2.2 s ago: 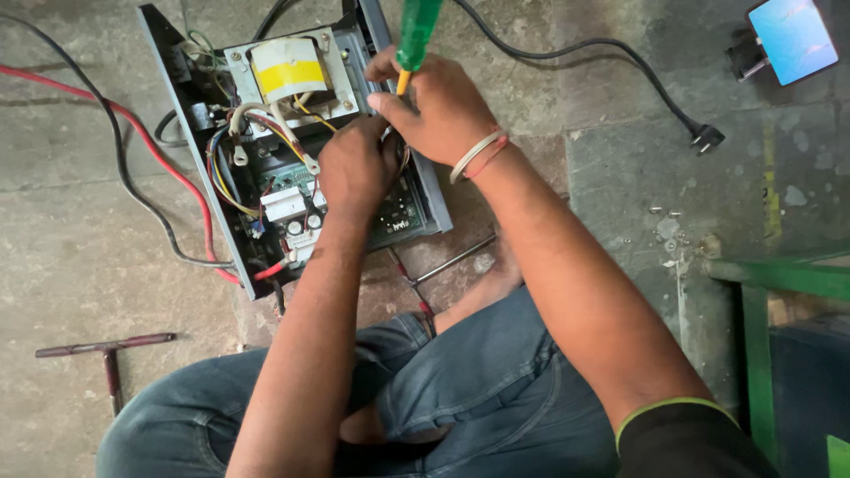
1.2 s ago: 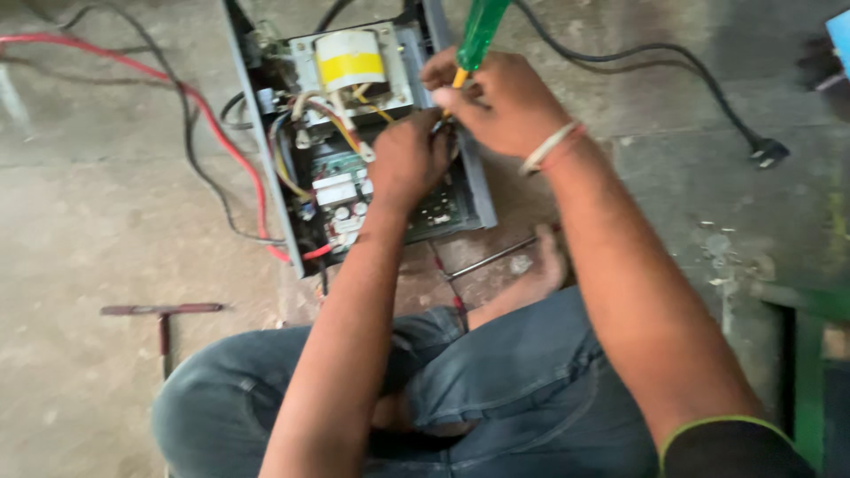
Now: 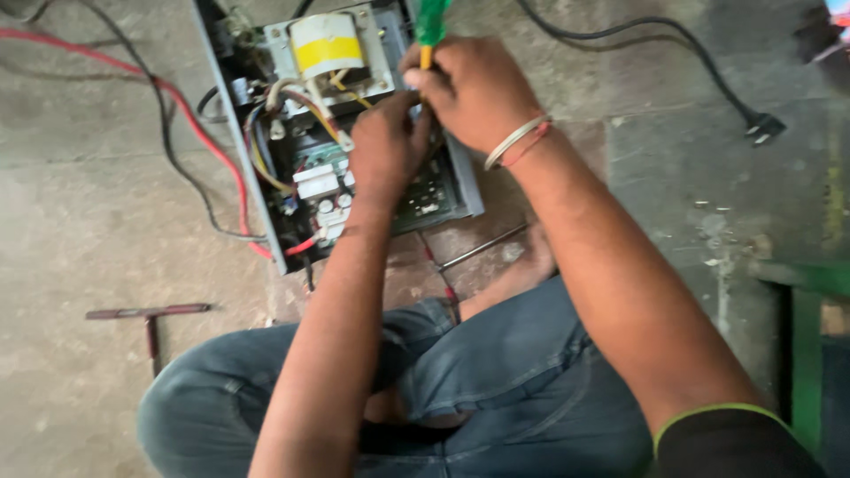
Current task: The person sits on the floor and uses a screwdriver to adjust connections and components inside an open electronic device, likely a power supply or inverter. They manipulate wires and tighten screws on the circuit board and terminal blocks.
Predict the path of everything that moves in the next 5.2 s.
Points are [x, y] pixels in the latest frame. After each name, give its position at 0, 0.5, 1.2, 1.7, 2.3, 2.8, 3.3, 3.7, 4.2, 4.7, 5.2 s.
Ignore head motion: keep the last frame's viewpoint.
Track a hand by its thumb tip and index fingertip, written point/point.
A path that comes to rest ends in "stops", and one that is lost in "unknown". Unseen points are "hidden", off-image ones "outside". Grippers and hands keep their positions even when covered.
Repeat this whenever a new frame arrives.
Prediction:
green-handled screwdriver with yellow shaft: [426, 53] [434, 56] [455, 45] [534, 69] [659, 183] [590, 300] [590, 288] [592, 288] [597, 315] [598, 366] [558, 337]
left hand: [429, 110]/[419, 101] [431, 115]/[422, 110] [409, 211]/[434, 198] [392, 245]/[412, 236] [393, 229]/[408, 220] [370, 217]/[382, 207] [348, 212]/[363, 208] [343, 214]/[357, 205] [354, 216]/[370, 207] [385, 224]/[396, 221] [399, 227]/[411, 235]
right hand: [408, 76]/[411, 63] [442, 31]/outside [454, 11]/outside [558, 24]/[537, 33] [622, 176]/[569, 177] [467, 255]/[453, 235] [467, 253]/[448, 239] [466, 250]/[449, 235] [452, 265]/[441, 243] [436, 282]/[427, 257] [433, 269]/[433, 254]

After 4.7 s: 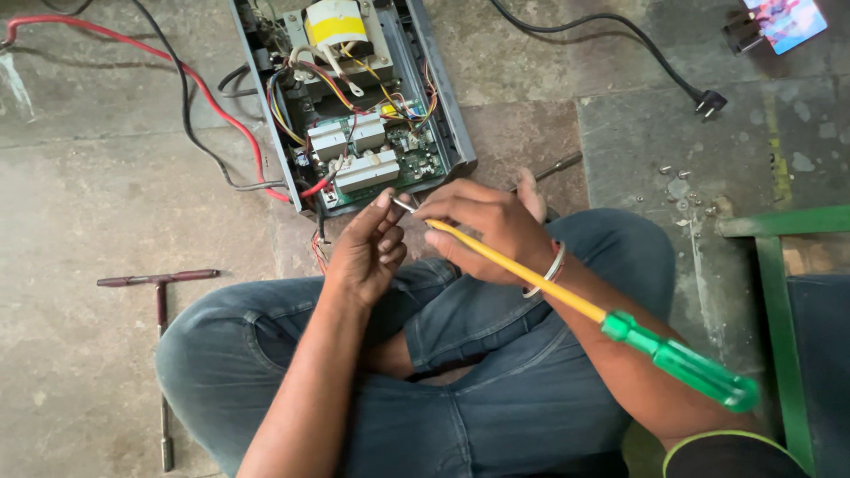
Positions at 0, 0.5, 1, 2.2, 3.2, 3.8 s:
green-handled screwdriver with yellow shaft: [574, 300] [539, 284] [562, 190] [628, 172] [563, 191] [580, 197]
left hand: [381, 197]/[390, 195] [390, 203]/[401, 209] [423, 190]/[428, 171] [425, 204]/[434, 191] [418, 192]/[424, 183] [411, 177]/[420, 177]
right hand: [434, 241]/[424, 220] [428, 233]/[427, 220] [450, 184]/[453, 170] [481, 149]/[483, 138] [446, 200]/[450, 190] [447, 188]/[450, 178]

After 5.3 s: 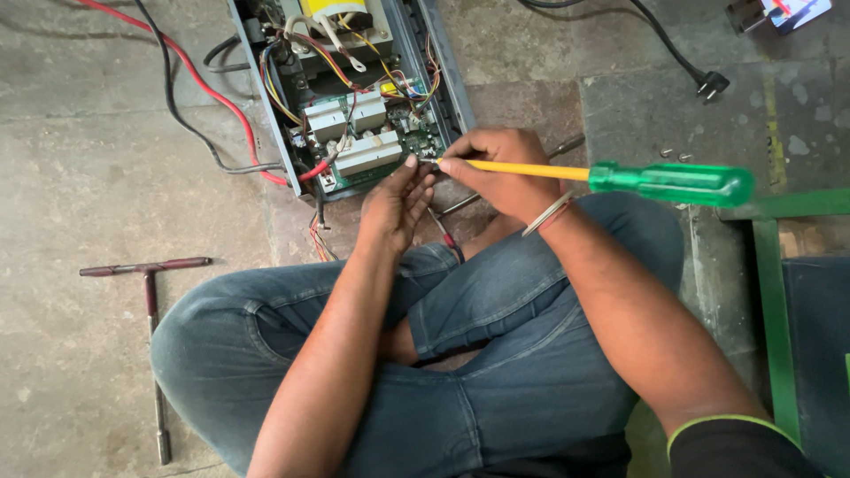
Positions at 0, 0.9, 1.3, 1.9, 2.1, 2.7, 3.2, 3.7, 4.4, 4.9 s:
green-handled screwdriver with yellow shaft: [574, 173] [665, 153] [602, 148] [494, 168] [494, 174] [500, 178] [484, 180] [499, 165] [495, 157] [503, 158]
left hand: [410, 162]/[417, 165] [424, 174]/[419, 165] [437, 197]/[427, 164] [440, 198]/[425, 165] [442, 199]/[426, 166] [440, 193]/[429, 171] [442, 185]/[432, 174] [434, 177]/[423, 173] [422, 173]/[413, 174] [414, 174]/[403, 180]
right hand: [444, 165]/[448, 157] [507, 118]/[512, 109] [472, 145]/[477, 134] [439, 168]/[452, 161] [441, 171]/[456, 165] [437, 175]/[453, 168] [435, 174]/[452, 171] [435, 171]/[449, 168] [426, 165]/[443, 168] [427, 169]/[441, 173]

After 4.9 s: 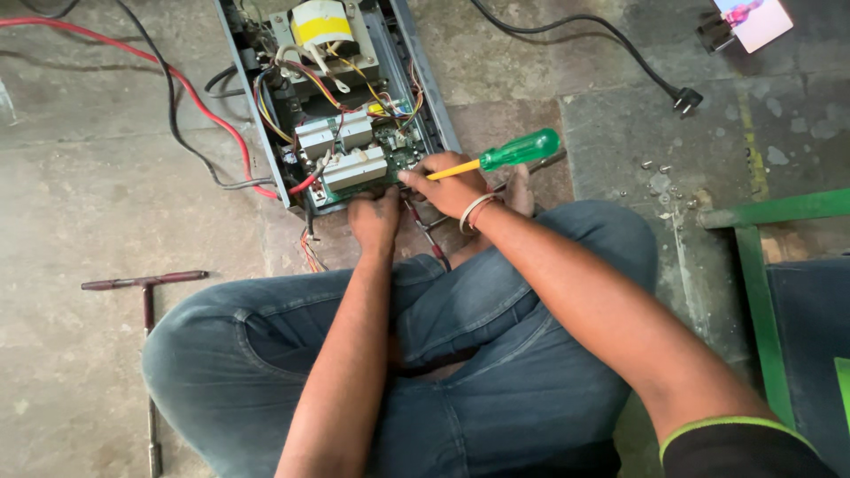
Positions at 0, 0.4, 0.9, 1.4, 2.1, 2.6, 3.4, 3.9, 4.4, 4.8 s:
green-handled screwdriver with yellow shaft: [473, 165] [479, 153] [478, 140] [610, 93] [602, 101] [594, 106] [589, 104] [585, 107] [541, 122] [515, 120]
left hand: [394, 186]/[384, 193] [391, 183]/[394, 188] [402, 187]/[407, 188] [403, 180]/[400, 171] [404, 173]/[411, 157] [409, 173]/[413, 163] stops
right hand: [402, 177]/[416, 181] [401, 173]/[413, 182] [412, 169]/[430, 165] [458, 101]/[464, 107] [447, 99]/[451, 106] [444, 105]/[448, 110] [444, 106]/[448, 113] [442, 110]/[447, 113] [432, 139]/[428, 125] [428, 137]/[429, 131]

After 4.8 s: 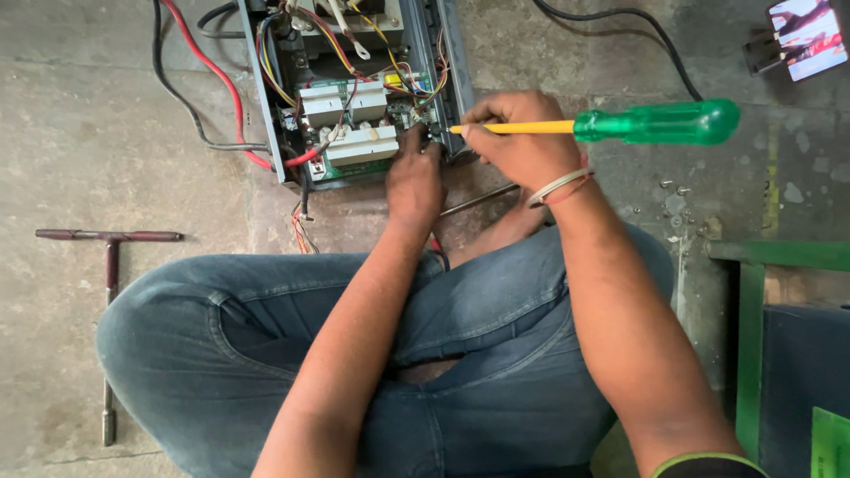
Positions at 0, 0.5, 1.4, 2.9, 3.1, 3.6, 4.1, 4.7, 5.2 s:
green-handled screwdriver with yellow shaft: [563, 127] [540, 136] [560, 120] [508, 120] stops
right hand: [467, 130]/[468, 123] [466, 139]/[460, 126] [475, 131]/[471, 126] [462, 148]/[462, 136] stops

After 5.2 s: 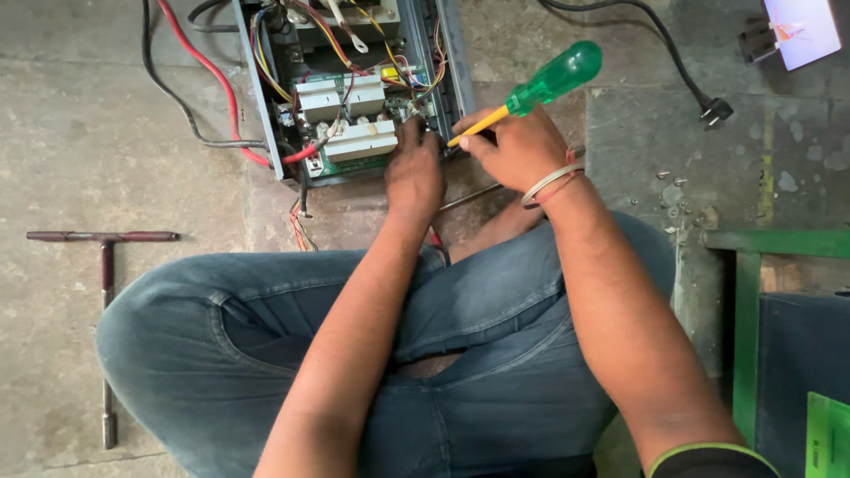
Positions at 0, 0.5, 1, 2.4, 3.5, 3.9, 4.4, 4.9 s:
green-handled screwdriver with yellow shaft: [502, 113] [511, 110] [508, 84] [508, 70] [498, 69] [492, 62] [489, 73] [485, 69]
left hand: [428, 161]/[433, 144] [426, 164]/[432, 145] [425, 163]/[436, 139] [425, 171]/[432, 141] [462, 142]/[449, 119] [457, 143]/[446, 115] [452, 142]/[449, 115] [469, 94]/[462, 57]
right hand: [463, 143]/[461, 131] [465, 141]/[462, 128] [453, 120]/[475, 118] [460, 95]/[467, 87] [460, 94]/[460, 84] [462, 93]/[464, 85] [463, 98]/[457, 93] [465, 98]/[464, 92]

